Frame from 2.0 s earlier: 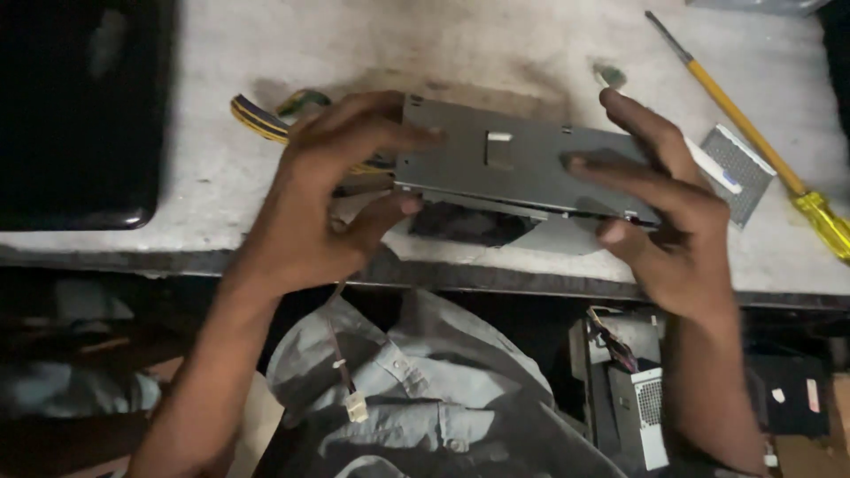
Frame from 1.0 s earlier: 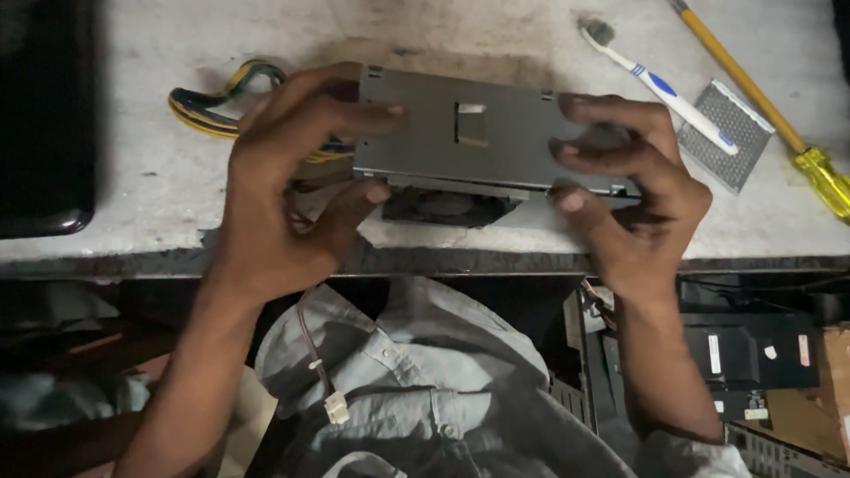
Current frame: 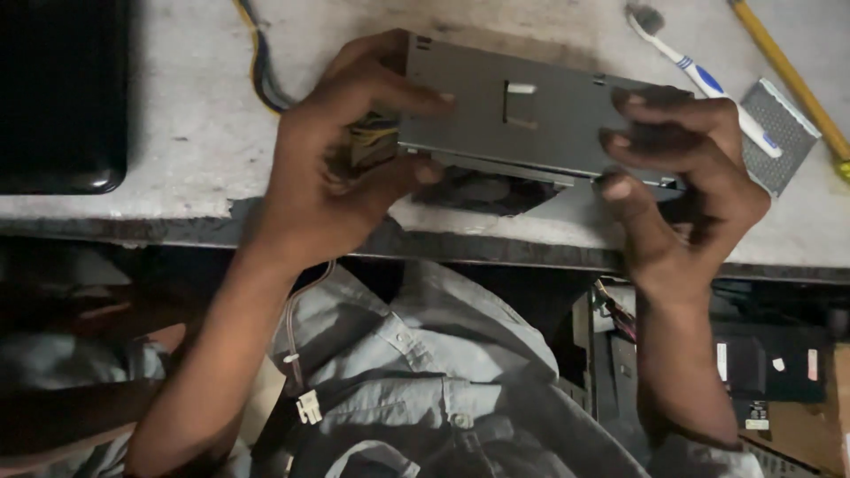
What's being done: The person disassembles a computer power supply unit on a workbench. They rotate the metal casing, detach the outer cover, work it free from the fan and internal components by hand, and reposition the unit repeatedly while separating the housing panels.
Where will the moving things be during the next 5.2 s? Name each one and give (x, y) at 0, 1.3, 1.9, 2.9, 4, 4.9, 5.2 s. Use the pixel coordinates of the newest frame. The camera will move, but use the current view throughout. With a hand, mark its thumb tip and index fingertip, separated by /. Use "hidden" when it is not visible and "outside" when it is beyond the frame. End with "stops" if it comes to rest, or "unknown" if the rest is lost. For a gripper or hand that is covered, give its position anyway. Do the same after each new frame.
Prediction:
grey metal power supply unit with fan and cables: (537, 133) (532, 135) (539, 127) (525, 112) (528, 104) (525, 116) (514, 125)
left hand: (433, 173)/(433, 119) (437, 158)/(428, 124) (436, 146)/(430, 106) (523, 184)/(538, 139) (510, 191)/(550, 101) (513, 181)/(559, 104) (505, 175)/(534, 125)
right hand: (606, 174)/(615, 160) (601, 171)/(616, 148) (621, 149)/(632, 158) (610, 123)/(628, 125) (781, 120)/(654, 65) (784, 116)/(643, 98) (763, 124)/(632, 108)

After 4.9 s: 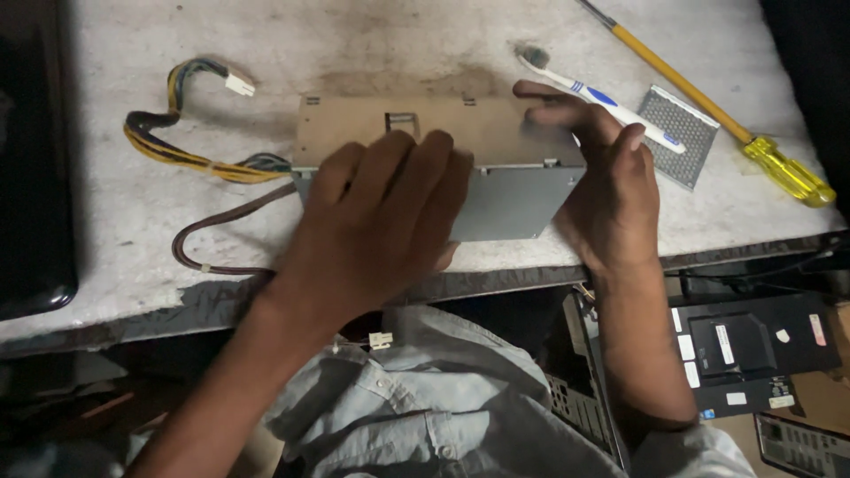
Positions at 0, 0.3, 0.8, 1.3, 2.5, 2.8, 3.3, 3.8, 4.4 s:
grey metal power supply unit with fan and cables: (436, 166) (430, 174) (436, 177) (436, 181) (388, 200) (389, 203) (381, 197) (383, 195) (393, 193)
left hand: (442, 223)/(456, 154) (435, 217)/(444, 173) (437, 210)/(448, 179) (402, 215)/(454, 132) (389, 256)/(391, 139) (375, 238)/(366, 148) (326, 310)/(278, 175) (317, 298)/(299, 201) (366, 279)/(337, 209)
right hand: (646, 130)/(539, 130) (631, 140)/(534, 140) (634, 144)/(539, 145) (550, 212)/(537, 187) (466, 241)/(427, 154) (466, 236)/(431, 159) (457, 231)/(441, 158) (464, 228)/(433, 140) (461, 223)/(412, 119)

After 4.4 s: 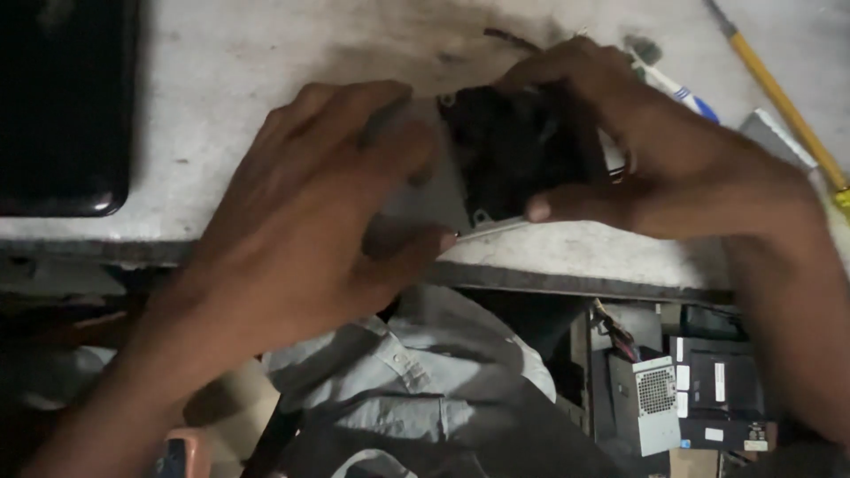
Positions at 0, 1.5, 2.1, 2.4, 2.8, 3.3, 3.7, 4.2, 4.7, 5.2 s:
grey metal power supply unit with fan and cables: (471, 165) (458, 163) (456, 161) (455, 162) (453, 164) (445, 162) (445, 164) (451, 165) (451, 148) (456, 105)
left hand: (425, 250)/(415, 170) (410, 240)/(435, 91) (430, 246)/(417, 235) (424, 236)/(417, 237) (449, 233)/(433, 230) (446, 228)/(425, 231) (454, 225)/(429, 229) (441, 231)/(436, 233) (433, 226)/(426, 225) (425, 168)/(428, 128)
right hand: (531, 212)/(507, 89) (538, 207)/(539, 137) (492, 235)/(494, 215) (481, 234)/(493, 228) (539, 217)/(585, 169) (592, 198)/(599, 184) (583, 206)/(598, 190) (553, 209)/(595, 189) (551, 204)/(592, 190) (533, 195)/(571, 189)

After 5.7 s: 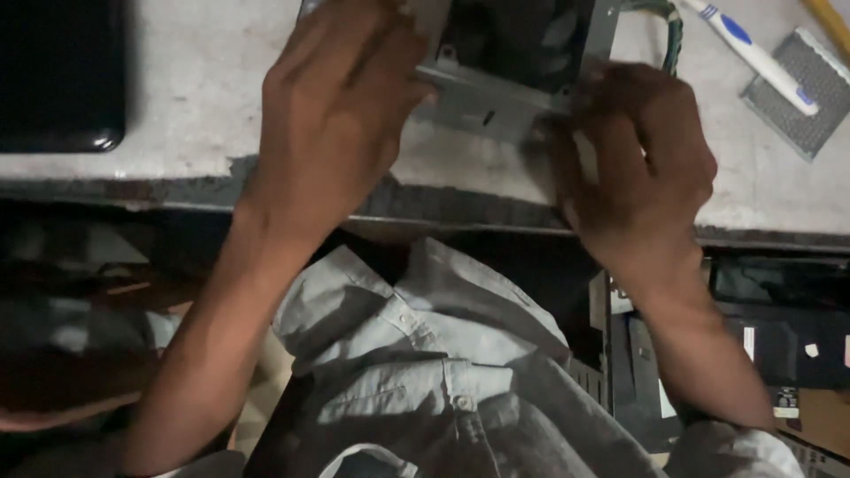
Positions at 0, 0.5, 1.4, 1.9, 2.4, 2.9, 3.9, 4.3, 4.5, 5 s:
grey metal power supply unit with fan and cables: (458, 46) (459, 29) (463, 30) (463, 21) (462, 19) (462, 28) stops
left hand: (418, 90)/(410, 54) (424, 84)/(402, 42) (421, 101)/(406, 63) (415, 86)/(405, 59) (393, 76)/(403, 66) outside outside outside outside outside
right hand: (555, 120)/(583, 121) (544, 108)/(595, 102) (528, 131)/(576, 108) (435, 114)/(426, 44) (449, 93)/(439, 72) (452, 89)/(436, 70) (445, 84)/(444, 82) stops

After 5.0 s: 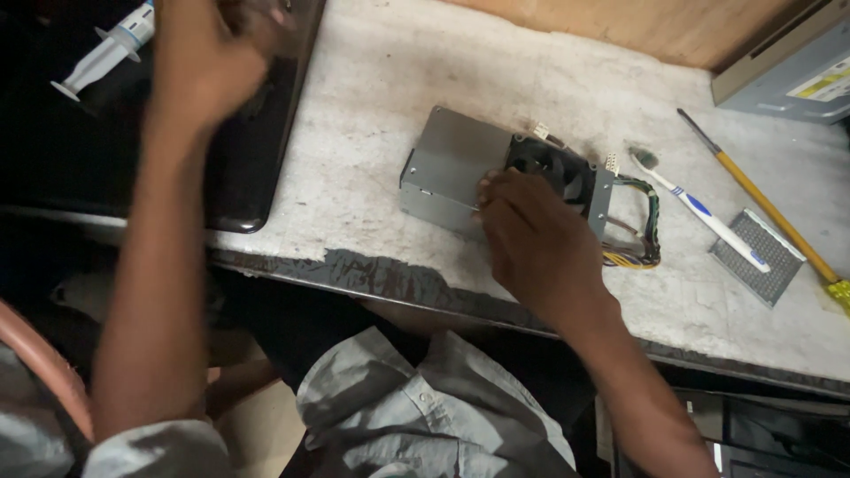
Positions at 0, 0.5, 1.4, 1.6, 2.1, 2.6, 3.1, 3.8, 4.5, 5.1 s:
grey metal power supply unit with fan and cables: (506, 186) (505, 187) (521, 236) (517, 232) (520, 210) (511, 196) stops
small silver screw: hidden (402, 158) hidden hidden (410, 233) hidden hidden hidden hidden hidden
left hand: (281, 21)/outside (400, 163)/(398, 149) (408, 191)/(405, 189) (415, 180)/(412, 179) (399, 231)/(412, 221) (384, 224)/(408, 217) (371, 223)/(414, 207) (381, 206)/(411, 197) (373, 218)/(416, 196) (367, 221)/(416, 196)
right hand: (487, 216)/(488, 215) (487, 217)/(484, 212) (508, 327)/(496, 311) (504, 312)/(494, 296) (514, 278)/(500, 252) (501, 246)/(502, 249) (501, 248)/(501, 246) (490, 242)/(502, 246) (491, 238)/(500, 241) (484, 238)/(499, 243)

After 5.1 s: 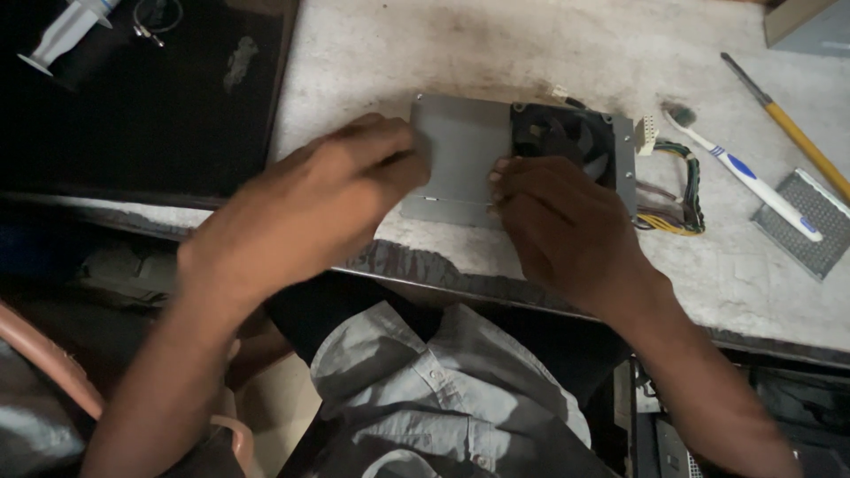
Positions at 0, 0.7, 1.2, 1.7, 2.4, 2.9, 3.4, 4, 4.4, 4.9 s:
small silver screw: hidden (377, 142) (387, 148) (411, 175) hidden hidden hidden hidden hidden hidden
left hand: (367, 195)/(419, 166) (370, 145)/(374, 135) (380, 146)/(378, 138) (404, 184)/(408, 169) (402, 184)/(412, 169) (392, 189)/(406, 177) (386, 177)/(423, 163) (381, 175)/(425, 157) (389, 174)/(417, 166) (394, 179)/(418, 160)
right hand: (495, 211)/(511, 217) (444, 220)/(463, 179) (443, 218)/(448, 181) (434, 216)/(448, 178) (428, 221)/(444, 176) stops

